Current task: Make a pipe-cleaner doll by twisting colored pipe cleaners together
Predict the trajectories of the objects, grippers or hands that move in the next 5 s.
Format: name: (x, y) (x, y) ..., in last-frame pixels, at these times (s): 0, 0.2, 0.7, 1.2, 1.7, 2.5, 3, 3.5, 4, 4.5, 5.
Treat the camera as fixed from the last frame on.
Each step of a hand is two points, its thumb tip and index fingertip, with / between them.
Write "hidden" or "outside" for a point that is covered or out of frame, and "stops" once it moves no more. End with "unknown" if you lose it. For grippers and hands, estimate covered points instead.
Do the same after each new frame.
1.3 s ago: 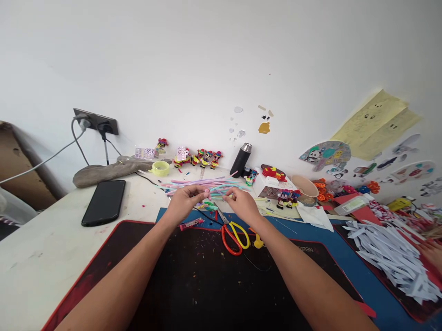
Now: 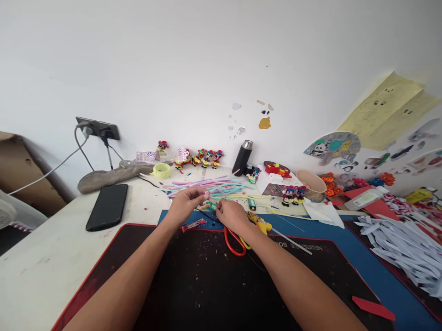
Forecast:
small pink pipe-cleaner piece: (207, 195) (206, 194) (207, 195) (209, 197) (213, 199) (212, 200) (215, 201) stops
short mint-green pipe-cleaner piece: (211, 207) (214, 206) (217, 195) (218, 197) (223, 199) (225, 202) (226, 202) (230, 199) (231, 203) stops
left hand: (213, 196)/(209, 195) (213, 194)/(209, 195) (213, 195)/(209, 196) (214, 198)/(212, 197) (220, 201)/(216, 199) (218, 199)/(213, 199) (220, 201)/(215, 204) (223, 207)/(222, 193) (222, 206)/(221, 203) (222, 207)/(216, 205) (221, 203)/(214, 204)
right hand: (218, 210)/(218, 211) (219, 207)/(220, 208) (215, 197)/(218, 201) (214, 201)/(216, 204) (216, 205)/(218, 208) (222, 200)/(216, 205) (217, 204)/(214, 210) (224, 202)/(223, 211) (226, 206)/(222, 216) (225, 205)/(221, 217) (224, 200)/(221, 214)

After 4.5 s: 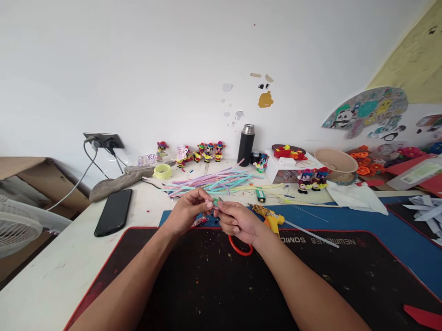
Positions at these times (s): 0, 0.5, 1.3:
left hand: (215, 204)/(211, 202) (214, 200)/(209, 201) (211, 193)/(210, 192)

